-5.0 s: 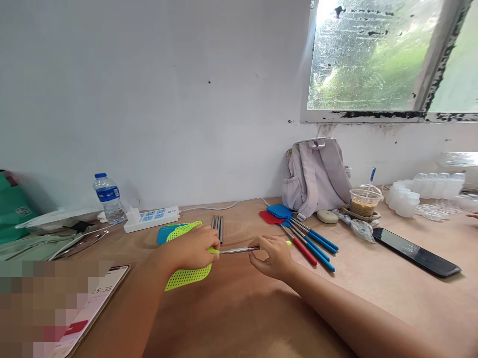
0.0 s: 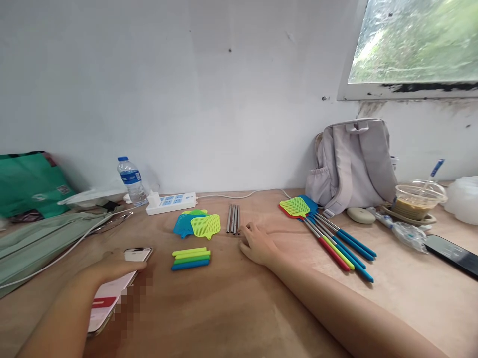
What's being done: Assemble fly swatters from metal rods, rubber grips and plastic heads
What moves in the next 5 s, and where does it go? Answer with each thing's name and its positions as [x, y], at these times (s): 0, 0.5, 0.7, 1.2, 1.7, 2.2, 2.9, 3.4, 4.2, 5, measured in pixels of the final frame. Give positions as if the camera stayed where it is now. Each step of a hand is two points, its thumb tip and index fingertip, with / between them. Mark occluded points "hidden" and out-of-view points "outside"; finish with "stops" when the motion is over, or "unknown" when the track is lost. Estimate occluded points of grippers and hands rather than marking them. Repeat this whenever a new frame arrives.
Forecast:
metal rod: [239, 220] [239, 220] [238, 219] [242, 221] [269, 254] [269, 254] [275, 260] [276, 254] [289, 226] [293, 232]
lime rubber grip: [190, 251] [190, 251] [190, 251] [190, 251] [190, 251] [190, 251] [190, 251] [194, 250] [195, 250] [220, 245]
right hand: [243, 242]/[238, 233] [242, 242]/[238, 232] [242, 242]/[237, 232] [245, 243]/[245, 236] [277, 272]/[279, 274] [275, 265]/[281, 265] [280, 265]/[284, 272] [280, 258]/[284, 267] [283, 237]/[286, 239] [282, 243]/[286, 245]

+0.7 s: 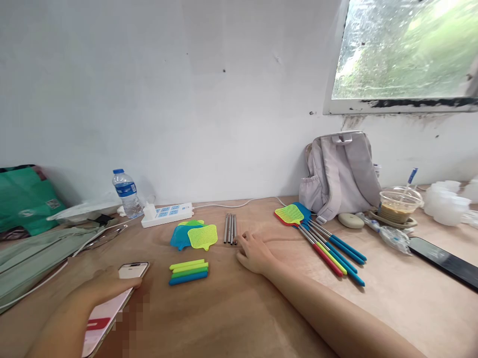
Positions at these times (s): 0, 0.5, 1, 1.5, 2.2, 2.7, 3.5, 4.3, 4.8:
metal rod: [235, 229] [240, 231] [267, 263] [267, 263] [274, 269] [274, 263] [285, 234] [289, 241] [288, 256]
lime rubber grip: [187, 264] [187, 264] [187, 264] [187, 264] [187, 264] [192, 263] [194, 263] [219, 257] [253, 291]
left hand: [138, 275]/[122, 271] [181, 259]/[183, 248] [199, 272]/[204, 275] [195, 270]/[198, 276] [186, 261]/[195, 256] [189, 263]/[194, 261] [192, 263]/[204, 259] [219, 262]/[223, 244] [251, 298]/[260, 279]
right hand: [240, 252]/[235, 242] [243, 253]/[243, 246] [275, 281]/[277, 284] [274, 274]/[279, 274] [278, 274]/[282, 281] [278, 267]/[282, 276] [280, 246]/[283, 248] [279, 252]/[283, 254] [272, 267]/[276, 266]

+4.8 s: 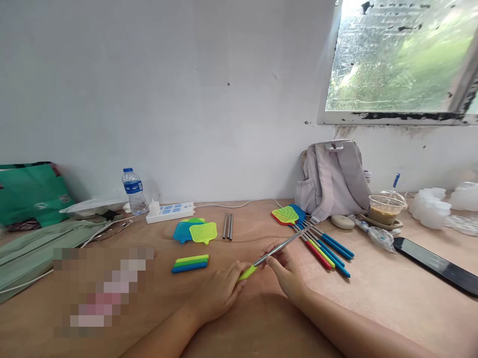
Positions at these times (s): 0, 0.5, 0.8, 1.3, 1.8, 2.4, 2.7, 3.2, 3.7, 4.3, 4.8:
metal rod: [280, 247] [281, 245] [278, 245] [272, 254] [277, 250] [281, 251] [288, 244] [285, 248] [253, 249] stops
lime rubber grip: [247, 273] [245, 274] [243, 273] [240, 271] [249, 268] [254, 269] [263, 265] [283, 268] [274, 261] stops
left hand: [246, 282]/[255, 267] [244, 282]/[252, 267] [242, 281]/[250, 268] [236, 277]/[241, 262] [229, 284]/[237, 266] [235, 281]/[240, 281] [215, 248]/[221, 252] [198, 237]/[211, 243] [200, 239]/[209, 244] [201, 236]/[207, 239] [199, 228]/[202, 231]
right hand: [265, 255]/[269, 255] [265, 255]/[269, 253] [264, 257]/[266, 254] [268, 245]/[260, 256] [274, 237]/[262, 250] [272, 244]/[260, 258] [276, 241]/[270, 257] [272, 254]/[277, 260] [265, 265]/[264, 264] stops

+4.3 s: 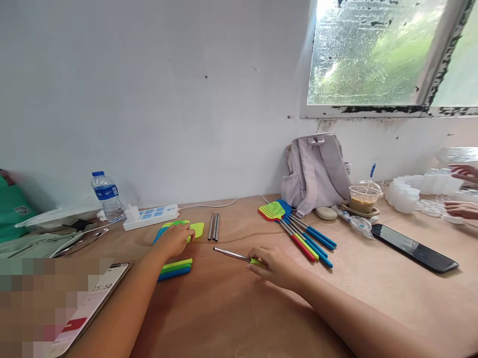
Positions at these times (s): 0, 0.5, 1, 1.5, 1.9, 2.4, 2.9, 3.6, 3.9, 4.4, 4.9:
lime swatter head: [191, 231] [189, 227] [190, 232] [189, 232] [181, 219] [179, 257] [179, 249] [176, 232] [175, 232] [180, 235] [185, 230]
metal rod: [232, 255] [234, 252] [236, 253] [235, 254] [243, 238] [254, 234] [240, 246] [238, 246] [239, 247] [242, 252] [241, 254]
lime rubber grip: [258, 263] [260, 259] [261, 261] [260, 262] [262, 255] [271, 254] [267, 256] [267, 254] [265, 252] [267, 261] [263, 263]
left hand: [184, 240]/[190, 243] [181, 232]/[185, 234] [172, 244]/[194, 234] [178, 243]/[193, 233] [176, 211]/[180, 207] [204, 234]/[198, 239] [209, 245]/[204, 247] [209, 246]/[204, 253] [213, 246]/[208, 255] [220, 250]/[214, 259] [225, 247]/[220, 252]
right hand: [250, 267]/[250, 266] [253, 264]/[251, 262] [254, 264]/[252, 262] [254, 264]/[253, 263] [256, 256]/[254, 249] [264, 253]/[260, 245] [260, 257]/[255, 252] [260, 254]/[252, 247] [259, 254]/[252, 248] [256, 260]/[249, 256] [252, 263]/[251, 269]

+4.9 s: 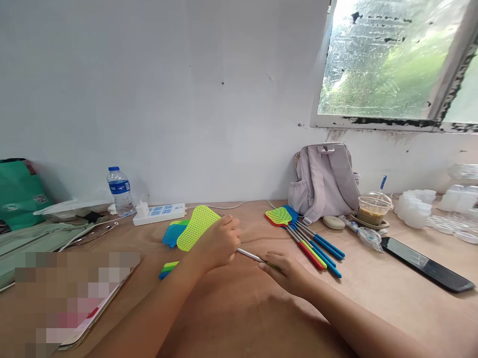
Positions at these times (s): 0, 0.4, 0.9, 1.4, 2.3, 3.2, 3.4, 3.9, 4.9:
lime swatter head: [198, 228] [197, 221] [274, 204] [285, 214] stops
metal rod: [252, 256] [247, 253] [296, 221] [306, 231] [310, 236] stops
lime rubber grip: [274, 266] [272, 265] hidden hidden [336, 260] stops
metal rod: [217, 228] [217, 228] [217, 228] [217, 228] [217, 227] [210, 229] [205, 229] [238, 222] [263, 254]
lime rubber grip: [172, 265] [172, 265] [172, 265] [172, 265] [172, 265] [172, 265] [172, 265] [172, 265] [189, 260]
left hand: [234, 247]/[229, 252] [236, 246]/[244, 236] [187, 206]/[188, 195] [181, 249]/[192, 245] [203, 245]/[219, 238] [196, 241]/[202, 240] [190, 242]/[196, 243] [222, 241]/[225, 238] [184, 264]/[197, 261]
right hand: [261, 266]/[259, 271] [260, 263]/[257, 268] [301, 227]/[304, 230] [309, 232]/[312, 237] [275, 251]/[276, 252] [273, 259]/[275, 260] [273, 260]/[274, 261] [252, 261]/[250, 255] [265, 243]/[261, 253]

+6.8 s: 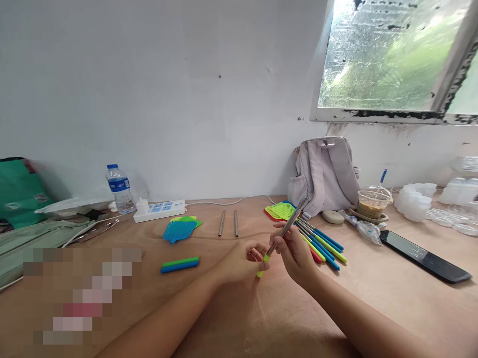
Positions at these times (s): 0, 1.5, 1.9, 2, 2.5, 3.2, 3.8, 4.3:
metal rod: [285, 229] [267, 228] [268, 227] [268, 228] [269, 227] stops
blue swatter head: [180, 231] [191, 240] [197, 241] stops
left hand: [271, 267]/[269, 260] [182, 247]/[187, 234] unknown
right hand: [276, 240]/[273, 230] [262, 242]/[259, 248] [263, 242]/[259, 248] [263, 242]/[259, 248] [264, 241]/[261, 247] stops

